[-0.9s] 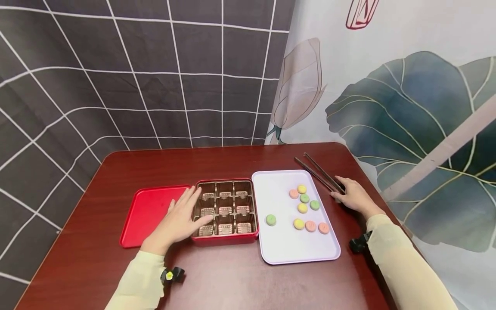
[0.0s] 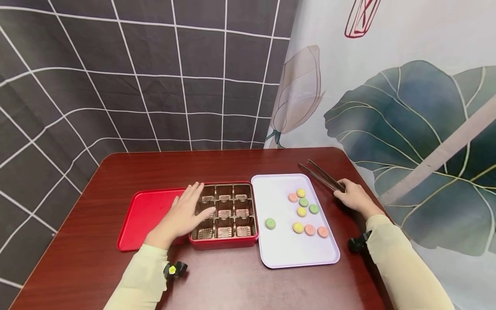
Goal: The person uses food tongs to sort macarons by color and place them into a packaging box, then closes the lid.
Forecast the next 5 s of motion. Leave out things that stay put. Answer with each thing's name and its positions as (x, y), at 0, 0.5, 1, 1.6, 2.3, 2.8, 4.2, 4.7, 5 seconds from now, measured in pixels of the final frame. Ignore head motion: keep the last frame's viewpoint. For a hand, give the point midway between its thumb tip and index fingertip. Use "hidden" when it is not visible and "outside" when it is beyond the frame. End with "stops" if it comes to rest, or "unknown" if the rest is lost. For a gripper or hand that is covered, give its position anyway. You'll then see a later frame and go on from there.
metal food tongs: (324, 177) (321, 173) (317, 168) (319, 184) (311, 208) (308, 218) (306, 217) (306, 211) (305, 205)
green macaron: (270, 224) (270, 224) (270, 224) (270, 224) (270, 224) (270, 224) (272, 217) (271, 211) (270, 203)
right hand: (340, 188) (333, 182) (331, 180) (335, 193) (331, 215) (326, 223) (325, 223) (325, 217) (324, 212)

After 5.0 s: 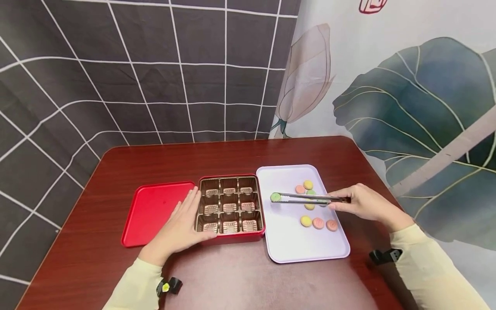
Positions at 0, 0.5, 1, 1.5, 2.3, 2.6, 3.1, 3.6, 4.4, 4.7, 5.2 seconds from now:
metal food tongs: (312, 199) (307, 190) (294, 182) (283, 179) (274, 176) (272, 176) (272, 177) (272, 176) (276, 176) (287, 174) (321, 175)
green macaron: (275, 197) (269, 189) (259, 184) (249, 184) (245, 186) (244, 187) (244, 189) stops
right hand: (333, 207) (326, 197) (314, 188) (301, 182) (291, 179) (289, 179) (288, 179) (289, 180) (295, 179) (306, 178) (341, 181)

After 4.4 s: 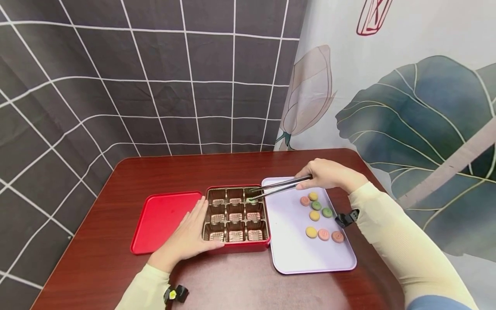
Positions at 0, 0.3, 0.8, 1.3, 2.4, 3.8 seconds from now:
metal food tongs: (281, 185) (291, 183) (324, 185) (351, 195) (367, 216) (366, 217)
right hand: (299, 188) (310, 187) (344, 191) (373, 203) (390, 225) (386, 227)

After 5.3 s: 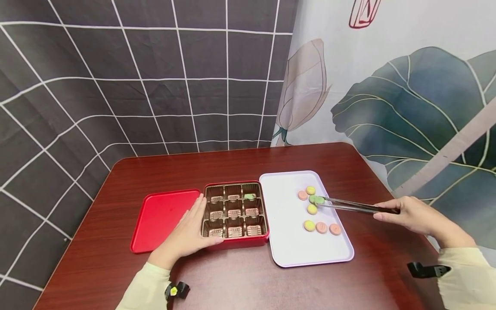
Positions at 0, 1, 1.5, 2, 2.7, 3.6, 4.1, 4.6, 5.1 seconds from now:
metal food tongs: (359, 207) (330, 198) (316, 194) (302, 193) (288, 199) (281, 198) stops
green macaron: (319, 201) (294, 194) (280, 192) (267, 192) (253, 201) (248, 205) (249, 206) (250, 209) (253, 210)
right hand: (379, 216) (349, 207) (334, 202) (321, 200) (307, 203) (299, 202) stops

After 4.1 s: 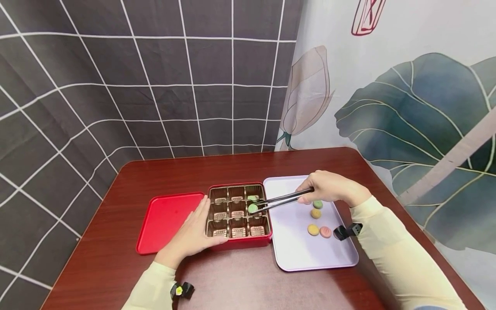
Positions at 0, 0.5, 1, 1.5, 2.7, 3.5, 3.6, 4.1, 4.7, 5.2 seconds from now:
metal food tongs: (282, 199) (281, 200) (281, 199) (291, 196) (345, 200) (354, 203) (356, 203) (356, 205) stops
right hand: (302, 204) (300, 205) (301, 204) (311, 203) (366, 207) (376, 211) (378, 212) (377, 213) (374, 214) (372, 214)

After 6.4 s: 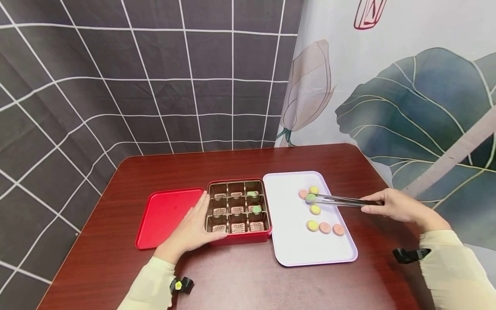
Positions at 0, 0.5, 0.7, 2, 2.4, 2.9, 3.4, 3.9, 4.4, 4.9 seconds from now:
metal food tongs: (346, 201) (340, 199) (336, 198) (304, 204) (297, 211) (290, 213) (288, 212) stops
green macaron: (310, 198) (305, 196) (301, 195) (267, 205) (261, 215) (255, 221) (254, 222) (254, 222) (253, 223) (259, 226)
right hand: (365, 209) (359, 207) (355, 206) (325, 210) (318, 216) (313, 218) (310, 216) stops

